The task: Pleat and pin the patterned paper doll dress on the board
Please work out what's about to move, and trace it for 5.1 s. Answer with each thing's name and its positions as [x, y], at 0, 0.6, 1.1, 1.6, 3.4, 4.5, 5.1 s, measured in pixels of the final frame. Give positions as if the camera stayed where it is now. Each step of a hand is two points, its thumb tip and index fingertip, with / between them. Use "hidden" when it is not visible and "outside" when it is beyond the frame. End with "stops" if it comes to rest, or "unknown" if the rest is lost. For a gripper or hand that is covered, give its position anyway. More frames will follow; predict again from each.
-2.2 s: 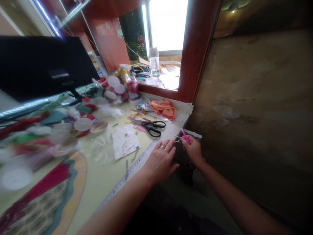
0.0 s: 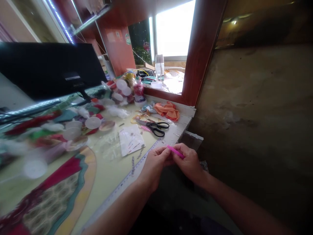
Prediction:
pink craft knife: [176, 152] [203, 149] [190, 141] [186, 142] hidden [187, 142] [188, 143]
left hand: [174, 147]/[178, 150] [167, 145]/[168, 146] [177, 154]/[179, 157] [177, 151]/[177, 154] stops
right hand: [173, 153]/[170, 151] [188, 146]/[183, 145] [182, 142]/[181, 141] [178, 143]/[177, 142] unknown

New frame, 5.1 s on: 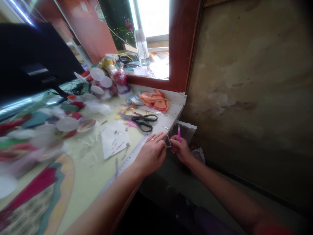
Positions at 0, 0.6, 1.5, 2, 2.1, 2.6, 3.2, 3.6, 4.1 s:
pink craft knife: [179, 134] [164, 132] [131, 126] [114, 125] [111, 124] [115, 116] outside outside outside
thin white tape strip: [169, 147] [168, 147] [120, 199] outside outside outside outside outside outside
left hand: [165, 148]/[167, 151] [165, 148]/[167, 151] [115, 205]/[121, 204] outside outside outside outside unknown

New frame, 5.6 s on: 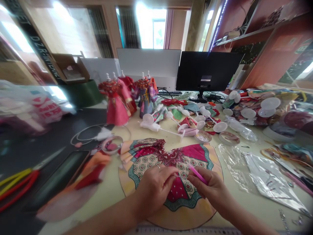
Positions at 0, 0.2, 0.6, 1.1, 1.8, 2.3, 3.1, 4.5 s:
pink craft knife: [197, 174] [198, 175] [200, 174] [189, 187] [196, 182] [191, 188] [190, 186] [194, 173]
thin white tape strip: [177, 175] [177, 175] [175, 171] [178, 176] [182, 184] hidden hidden hidden
left hand: [174, 176]/[179, 173] [175, 176]/[180, 172] [172, 172]/[177, 170] [189, 191]/[193, 185] [185, 185]/[185, 187] [183, 187]/[183, 191] [178, 194]/[179, 200] [173, 180]/[178, 182]
right hand: [188, 175]/[195, 185] [188, 175]/[196, 186] [190, 173]/[197, 184] [184, 188]/[184, 195] [187, 182]/[190, 191] [185, 189]/[182, 189] [187, 191]/[188, 197] [187, 181]/[178, 178]

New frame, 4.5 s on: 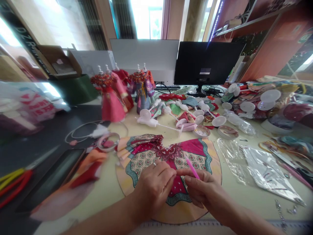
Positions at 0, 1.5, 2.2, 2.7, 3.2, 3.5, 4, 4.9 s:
pink craft knife: [192, 168] [183, 172] stops
left hand: [171, 175]/[176, 177] [166, 160]/[165, 162] [168, 162]/[166, 164] stops
right hand: [185, 176]/[176, 174] [186, 180]/[178, 170] [186, 180]/[180, 171] [187, 180]/[181, 170] stops

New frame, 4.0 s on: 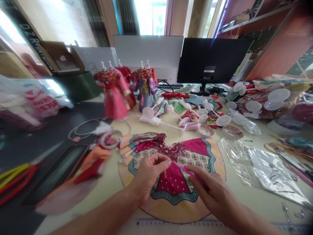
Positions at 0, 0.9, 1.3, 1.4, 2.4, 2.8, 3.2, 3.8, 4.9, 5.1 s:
pink craft knife: [187, 171] [187, 171] [190, 167] [191, 167] [207, 170] [206, 165] [204, 167] [203, 172] [198, 176] [198, 176]
thin white tape strip: [172, 162] [172, 162] [170, 159] [170, 160] [168, 159] [167, 157] [174, 167] hidden [181, 175] [181, 175]
left hand: [172, 161]/[170, 162] [172, 161]/[171, 163] [171, 160]/[171, 162] [171, 160]/[171, 162] [170, 159]/[169, 158] [172, 160]/[170, 156] [175, 167]/[176, 168] [176, 186]/[180, 188] stops
right hand: [192, 178]/[185, 168] [192, 178]/[184, 168] [196, 172]/[188, 167] [197, 171]/[189, 165] [198, 172]/[194, 169] [200, 166]/[194, 168] [199, 168]/[196, 171] [198, 174]/[196, 175] [196, 178]/[192, 179] [196, 178]/[192, 179]

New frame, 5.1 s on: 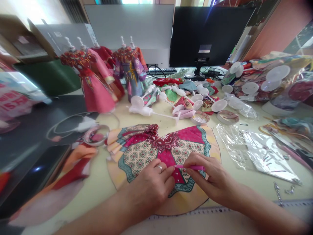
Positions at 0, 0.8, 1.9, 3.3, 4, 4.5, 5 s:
pink craft knife: [192, 168] [195, 160] [178, 160] [178, 161] [188, 167] [171, 160] [172, 159]
thin white tape strip: [175, 167] [173, 168] hidden hidden [167, 165] [160, 161] [160, 161]
left hand: [169, 181]/[174, 180] [174, 166]/[176, 168] [179, 174]/[182, 169] [176, 174]/[181, 178] [173, 166]/[172, 162] [171, 164]/[166, 158] [170, 164]/[166, 156]
right hand: [190, 169]/[186, 171] [193, 165]/[184, 162] [182, 172]/[178, 172] [182, 175]/[177, 176] [183, 166]/[179, 167] [183, 175]/[170, 168] [185, 177]/[173, 170]

